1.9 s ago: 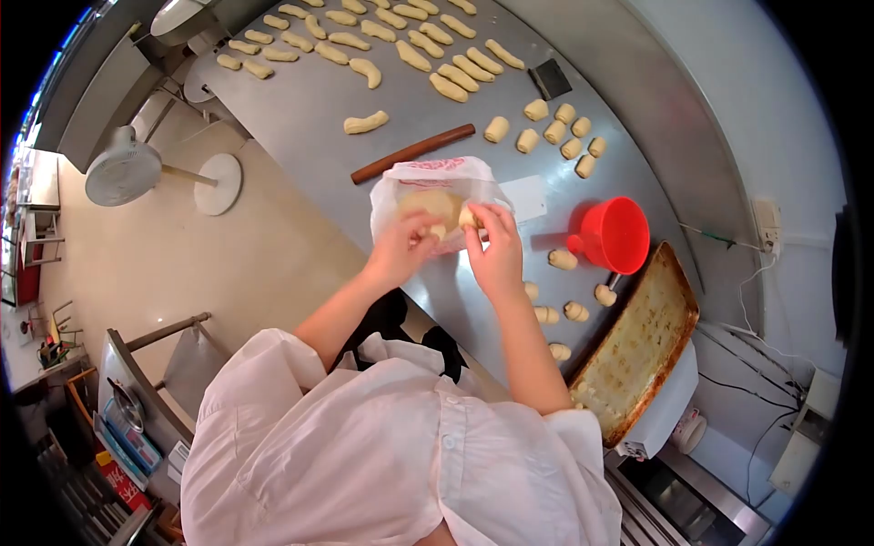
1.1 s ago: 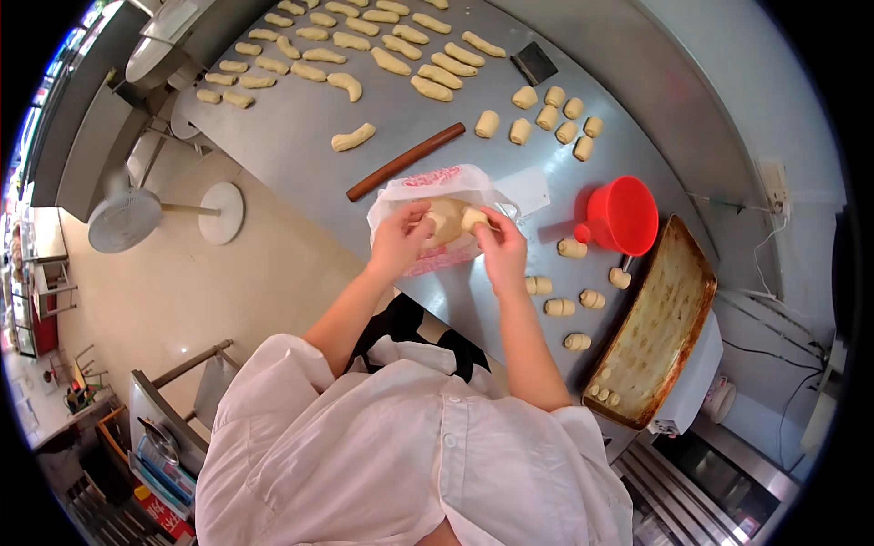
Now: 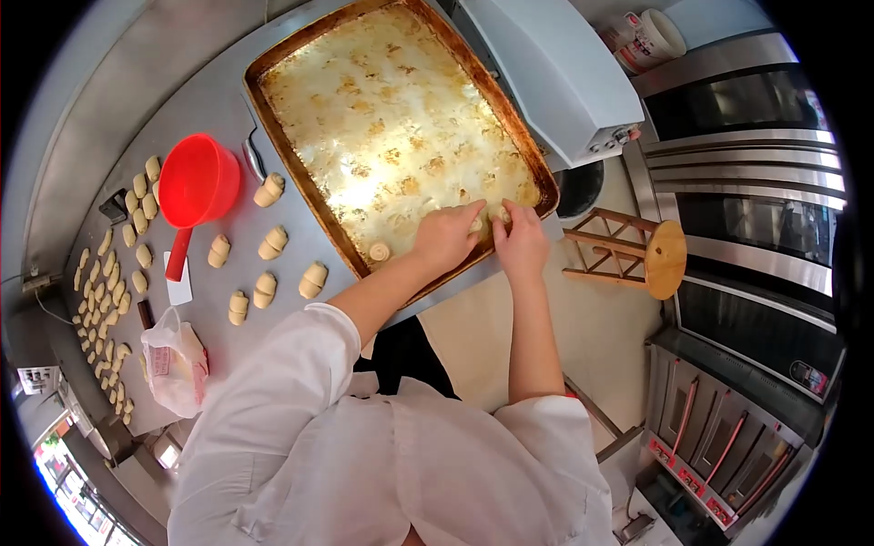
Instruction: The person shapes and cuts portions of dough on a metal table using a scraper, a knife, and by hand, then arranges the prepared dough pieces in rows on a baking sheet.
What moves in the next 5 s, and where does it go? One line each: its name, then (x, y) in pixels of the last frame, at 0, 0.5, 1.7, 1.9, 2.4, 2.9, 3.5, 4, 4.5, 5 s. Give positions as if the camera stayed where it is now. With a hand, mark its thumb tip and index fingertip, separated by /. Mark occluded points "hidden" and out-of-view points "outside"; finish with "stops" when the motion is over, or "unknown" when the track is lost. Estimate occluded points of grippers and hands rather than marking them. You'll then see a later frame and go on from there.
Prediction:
half roll of dough: (236, 315) (236, 315) (236, 315) (236, 315) (238, 320) (227, 361) (192, 399) (191, 387) (189, 358) (178, 347)
half roll of dough: (239, 300) (239, 300) (239, 300) (239, 300) (240, 310) (226, 362) (173, 352) (199, 180) (187, 181) (178, 224)
left hand: (474, 236)/(483, 202) (476, 237)/(475, 196) (234, 378)/(223, 368) (238, 367)/(221, 351) (241, 328)/(221, 321) (227, 376)/(209, 359) (185, 407)/(182, 396) (181, 398)/(177, 380) (173, 374)/(177, 356) (162, 367)/(165, 344)
right hand: (499, 219)/(508, 202) (488, 220)/(501, 203) (434, 262)/(441, 241) (336, 283)/(334, 265) (240, 316)/(226, 311) (218, 372)/(207, 359) (167, 369)/(159, 355) (186, 191)/(184, 181) (176, 196)/(173, 186) (162, 233)/(162, 226)

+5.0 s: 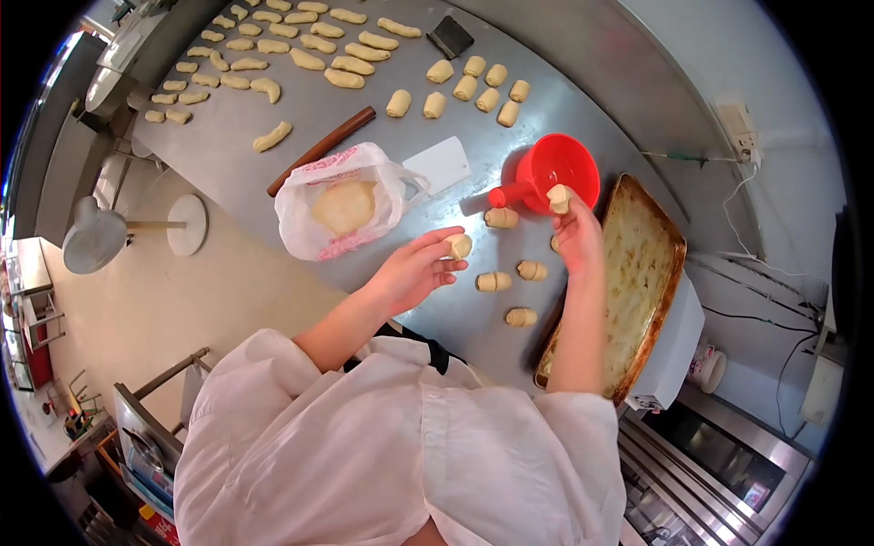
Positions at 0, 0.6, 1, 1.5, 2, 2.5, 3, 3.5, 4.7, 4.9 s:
half roll of dough: (459, 246) (424, 242) (323, 207) (360, 219) (405, 233) (376, 197) (333, 187) (541, 278) (623, 373) (622, 373)
half roll of dough: (559, 199) (438, 245) (346, 192) (400, 220) (457, 250) (569, 360) (561, 351) (609, 404) (610, 390) (610, 390)
left hand: (446, 244)/(462, 232) (411, 239)/(426, 228) (324, 216)/(322, 197) (321, 210)/(321, 195) (388, 221)/(412, 227) (392, 211)/(383, 195) (337, 192)/(331, 180) (553, 280)/(553, 278) (625, 381)/(639, 371) (612, 376)/(624, 365)
right hand: (570, 201)/(562, 188) (436, 250)/(438, 228) (346, 195)/(345, 181) (355, 192)/(356, 176) (474, 255)/(461, 248) (585, 371)/(580, 357) (579, 360)/(574, 345) (614, 406)/(617, 405) (606, 397)/(618, 388) (603, 394)/(610, 388)

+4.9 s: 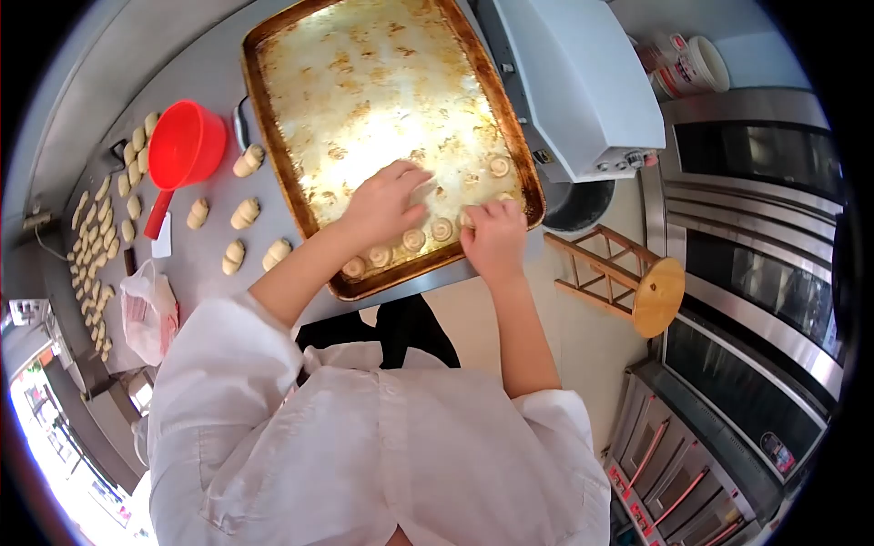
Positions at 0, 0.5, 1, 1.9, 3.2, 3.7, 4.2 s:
half roll of dough: (270, 261) (270, 261) (240, 271) (187, 290) (159, 298) (154, 308) (143, 330)
half roll of dough: (281, 250) (281, 250) (246, 258) (183, 274) (147, 180) (125, 324) (128, 328)
left hand: (421, 207)/(427, 176) (256, 332)/(242, 316) (275, 278)/(266, 259) (180, 302)/(182, 286) (144, 309)/(153, 291) (138, 316)/(145, 296) (141, 340)/(141, 326)
right hand: (468, 229)/(468, 213) (365, 229)/(364, 204) (275, 269)/(266, 253) (176, 284)/(176, 267) (144, 181)/(148, 170) (134, 324)/(121, 315) (132, 328)/(127, 317)

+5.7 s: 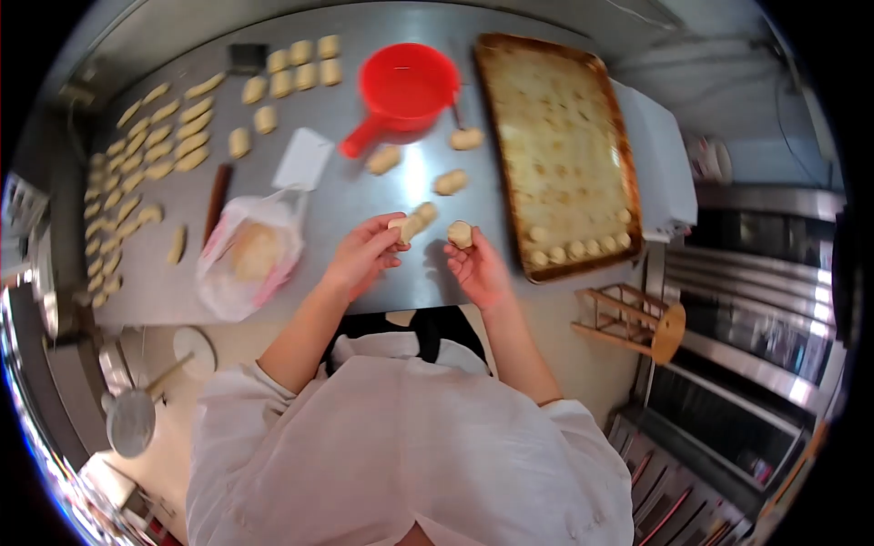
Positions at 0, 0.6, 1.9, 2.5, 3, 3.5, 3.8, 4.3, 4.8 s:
white plastic bag with red print: (250, 255) (250, 255) (247, 255) (283, 262) (325, 259) (270, 261) stops
half roll of dough: (402, 229) hidden (518, 184) stops
half roll of dough: (460, 235) (533, 207) (526, 201) stops
half roll of dough: (426, 213) (426, 213) (426, 213) (426, 213) (426, 213) (426, 213) (426, 213) (422, 216) (430, 238)
left hand: (394, 227)/(403, 217) (536, 181)/(542, 175) (224, 285)/(198, 296) (238, 288)/(244, 280) (262, 258)/(269, 250) (225, 287)/(197, 269) (253, 284)/(247, 268) (418, 243)/(407, 209) (418, 244)/(414, 227)
right hand: (474, 230)/(459, 226) (537, 213)/(542, 197) (364, 243)/(367, 224) (298, 255)/(307, 247) (370, 268)/(374, 260) (305, 274)/(308, 248) (282, 270)/(268, 258) (433, 226)/(414, 201) (436, 240)/(435, 228)

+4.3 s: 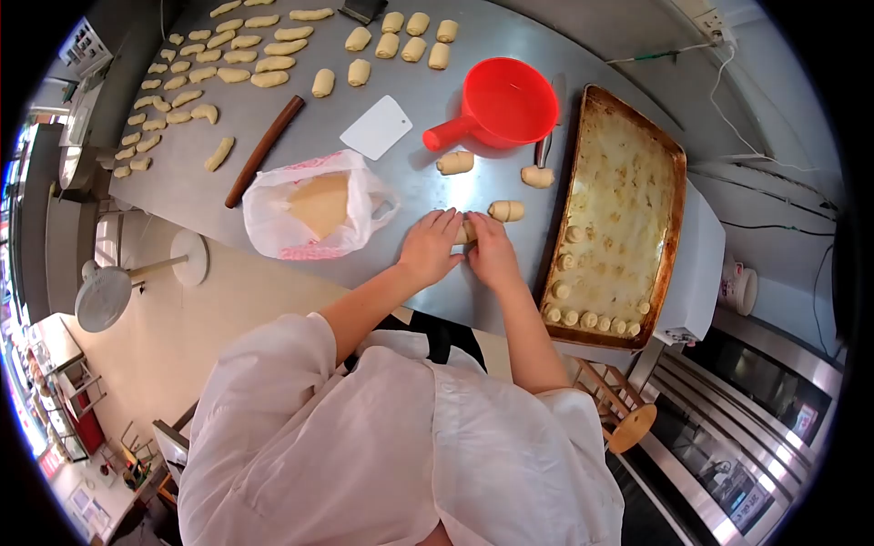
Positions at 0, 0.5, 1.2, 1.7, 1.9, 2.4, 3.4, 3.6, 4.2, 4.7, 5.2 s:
half roll of dough: (459, 233) (453, 247) (410, 202) (430, 219) (437, 217) (429, 200) hidden hidden (417, 223) (579, 191) (581, 186)
half roll of dough: (470, 231) (469, 254) (496, 164) (506, 105) (515, 100) (472, 178) (321, 192) (356, 201) (476, 235) (596, 223) (582, 207)
left hand: (457, 255)/(462, 219) (455, 255)/(459, 238) (427, 202)/(421, 186) (418, 212)/(425, 197) (427, 213)/(438, 200) (412, 205)/(427, 185) (309, 222)/(306, 214) (314, 219)/(310, 206) (403, 214)/(426, 207) (589, 200)/(590, 183) (594, 185)/(597, 180)
right hand: (477, 245)/(471, 215) (475, 260)/(478, 248) (497, 162)/(497, 146) (506, 100)/(506, 93) (514, 97)/(514, 86) (480, 172)/(468, 158) (318, 198)/(313, 184) (326, 199)/(319, 185) (496, 234)/(481, 228) (602, 227)/(603, 219) (584, 212)/(595, 204)

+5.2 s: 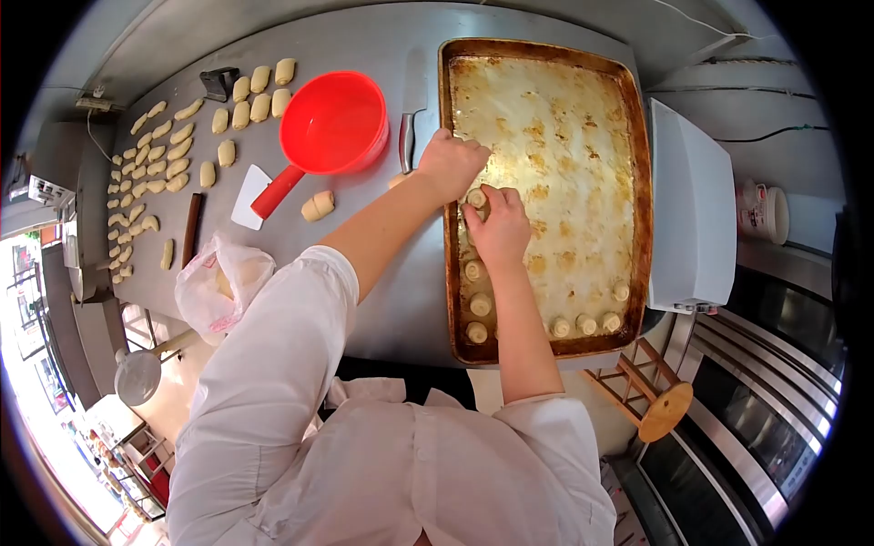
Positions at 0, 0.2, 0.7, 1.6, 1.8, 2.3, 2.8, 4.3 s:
steel knife: (411, 112) (411, 112) (411, 112) (412, 111) (399, 95) (382, 73) stops
half roll of dough: (452, 178) (458, 174) (472, 164) stops
half roll of dough: (396, 182) (396, 182) (396, 182) (396, 182) (396, 182) (400, 188) (354, 228) (263, 326)
half roll of dough: (415, 182) (415, 182) (415, 182) (415, 182) (415, 182) (408, 187) (370, 227) hidden
left hand: (478, 166)/(482, 158) (474, 166)/(478, 163) (391, 219)/(384, 186) (322, 205)/(327, 195) (365, 223)/(362, 204) (396, 203)/(393, 183) (355, 240)/(351, 211) (255, 329)/(262, 314)
right hand: (470, 207)/(485, 191) (469, 213)/(491, 189) (424, 240)/(436, 215) (392, 163)/(397, 136) (391, 141)/(400, 119) (408, 197)/(407, 176) (372, 239)/(373, 218) (284, 276)/(275, 254)

